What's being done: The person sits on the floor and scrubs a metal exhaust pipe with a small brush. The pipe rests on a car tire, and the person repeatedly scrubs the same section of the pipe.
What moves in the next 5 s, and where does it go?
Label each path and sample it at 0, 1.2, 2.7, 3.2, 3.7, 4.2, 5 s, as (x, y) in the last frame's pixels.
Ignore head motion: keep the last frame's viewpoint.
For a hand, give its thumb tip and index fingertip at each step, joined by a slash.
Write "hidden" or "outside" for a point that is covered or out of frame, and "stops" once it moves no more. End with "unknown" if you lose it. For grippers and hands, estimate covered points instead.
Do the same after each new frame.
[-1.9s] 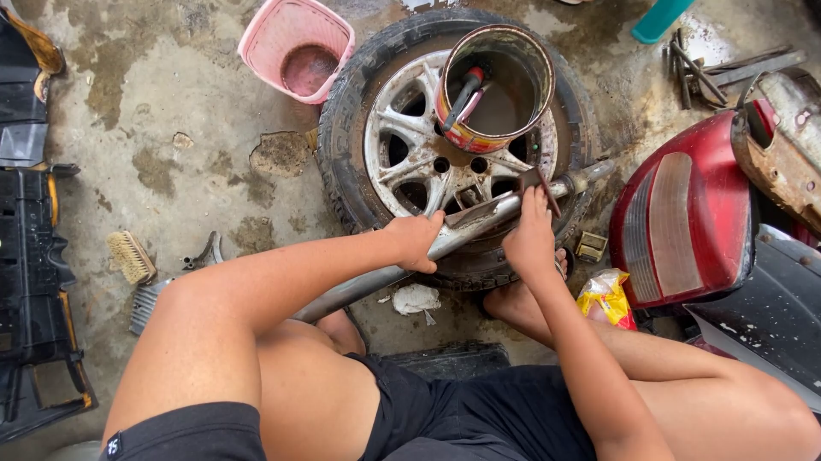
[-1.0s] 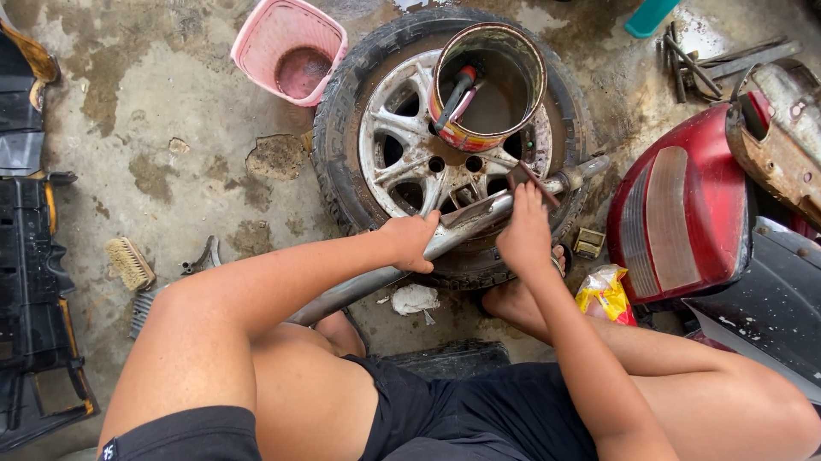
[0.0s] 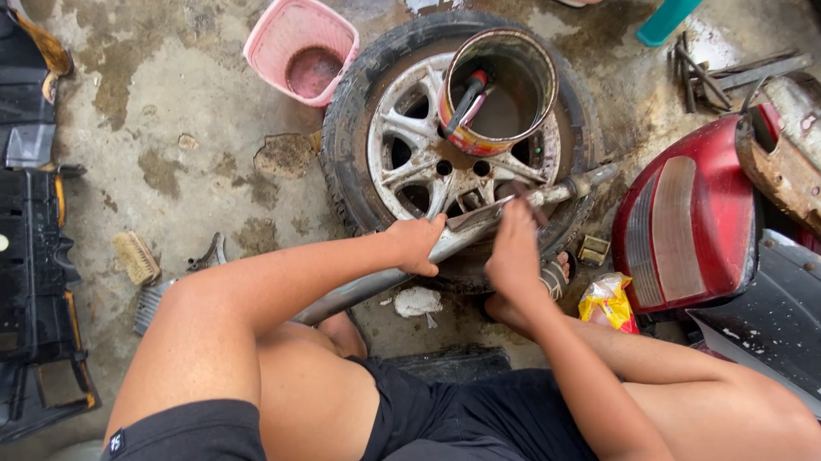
chrome motorcycle exhaust pipe: (368, 284) (368, 284) (378, 271) (368, 269) (374, 266) (381, 270) (380, 273)
small flat brown scrubbing pad: (522, 200) (528, 197) (554, 184) (567, 197) (561, 214) (543, 226) (538, 232)
left hand: (437, 276)/(439, 215) (438, 275)/(439, 216) (436, 272)/(439, 218) (436, 266)/(442, 221) (452, 265)/(450, 223) (458, 268)/(455, 228) (462, 275)/(453, 233)
right hand: (511, 256)/(510, 204) (522, 257)/(514, 204) (560, 233)/(547, 188) (564, 255)/(553, 202) (536, 277)/(548, 215) (532, 285)/(530, 226) (533, 293)/(531, 233)

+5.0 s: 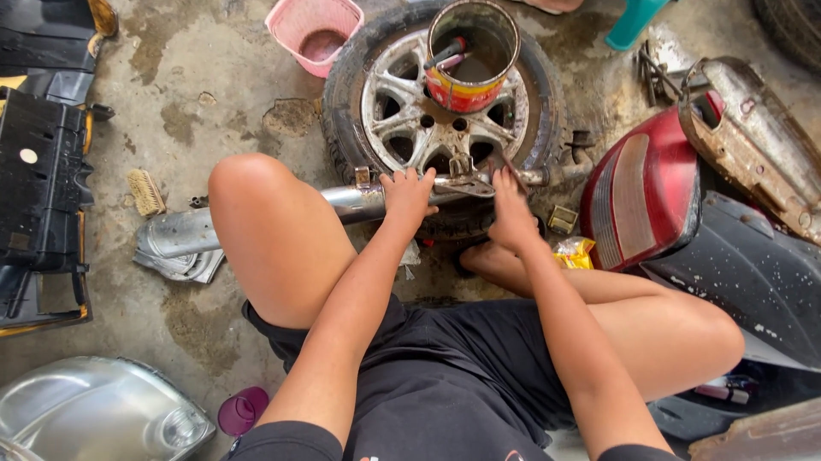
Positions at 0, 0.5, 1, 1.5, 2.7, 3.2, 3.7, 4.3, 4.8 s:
small flat brown scrubbing pad: (505, 170) (501, 168) (513, 168) (531, 165) (501, 171) (523, 167) (523, 168) (525, 174) (512, 179)
left hand: (437, 209)/(431, 171) (436, 209)/(429, 173) (436, 210)/(430, 172) (435, 210)/(428, 172) (436, 213)/(427, 179) (436, 213)/(423, 183) stops
right hand: (499, 228)/(499, 172) (490, 225)/(493, 169) (498, 223)/(506, 172) (505, 218)/(520, 167) (483, 225)/(495, 173) (499, 219)/(514, 167) (501, 221)/(516, 168) (503, 230)/(516, 174) (489, 234)/(503, 179)

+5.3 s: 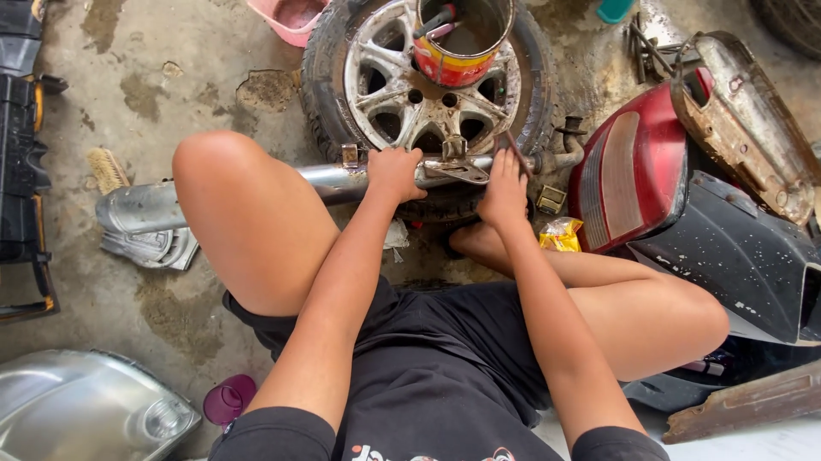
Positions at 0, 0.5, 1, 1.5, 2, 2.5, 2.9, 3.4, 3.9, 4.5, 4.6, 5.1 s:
right hand: (481, 205)/(501, 151) (493, 200)/(515, 148) (481, 210)/(493, 156) (484, 208)/(500, 159) (489, 205)/(510, 150) (478, 211)/(494, 156) (493, 202)/(509, 151) (500, 197)/(502, 152) (481, 212)/(490, 155) (470, 217)/(489, 154) (488, 202)/(509, 149) (473, 216)/(495, 159)

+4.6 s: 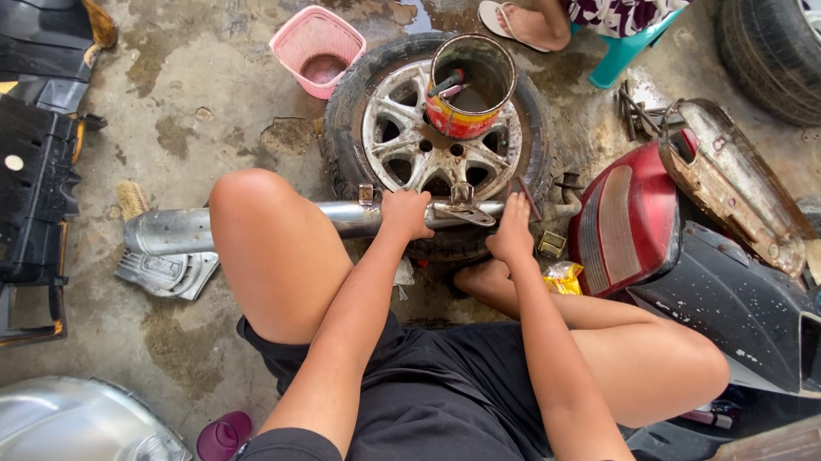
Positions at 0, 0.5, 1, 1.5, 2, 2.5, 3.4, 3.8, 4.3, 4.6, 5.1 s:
right hand: (495, 241)/(515, 193) (480, 254)/(501, 201) (491, 249)/(512, 200) (498, 245)/(514, 196) (495, 237)/(513, 203) (500, 242)/(524, 196) (497, 240)/(515, 194) (492, 246)/(519, 199) stops

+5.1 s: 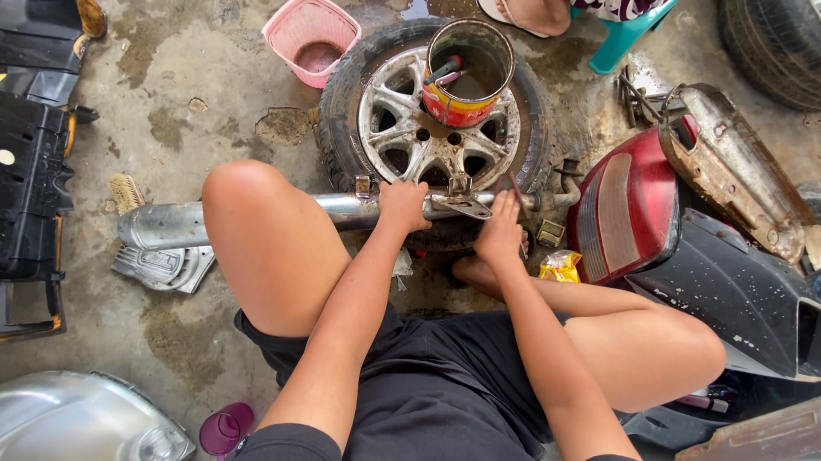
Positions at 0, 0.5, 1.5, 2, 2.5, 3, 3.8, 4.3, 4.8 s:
right hand: (484, 241)/(504, 194) (492, 235)/(515, 188) (489, 237)/(515, 189) (481, 242)/(500, 193) (483, 242)/(502, 194) (486, 237)/(510, 189) (478, 245)/(496, 201) (489, 234)/(509, 186) (468, 246)/(488, 195)

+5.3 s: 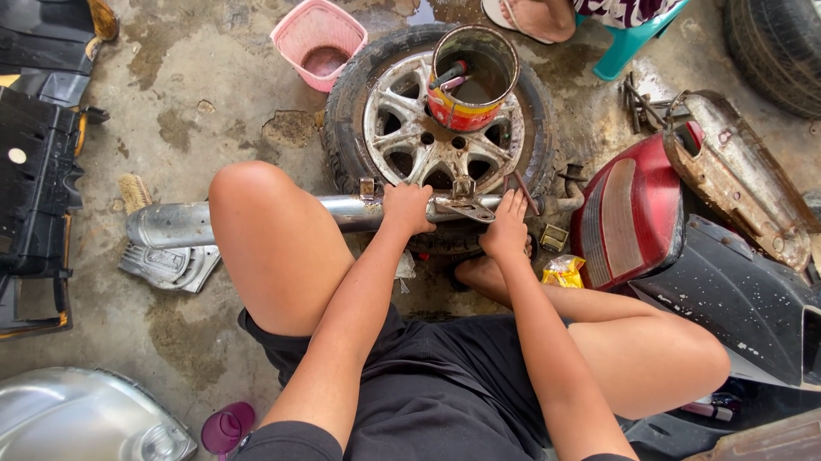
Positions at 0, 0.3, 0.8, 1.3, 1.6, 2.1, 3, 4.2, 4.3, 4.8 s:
small flat brown scrubbing pad: (520, 190) (521, 192) (510, 193) (511, 193) (520, 193) (512, 190) (504, 197) (507, 193) (506, 193) (518, 191)
right hand: (490, 240)/(513, 192) (488, 241)/(516, 193) (480, 248)/(504, 197) (486, 242)/(509, 195) (490, 241)/(513, 197) (488, 242)/(506, 195) (474, 252)/(497, 204) (478, 247)/(502, 200) (478, 246)/(500, 198) (487, 239)/(511, 196)

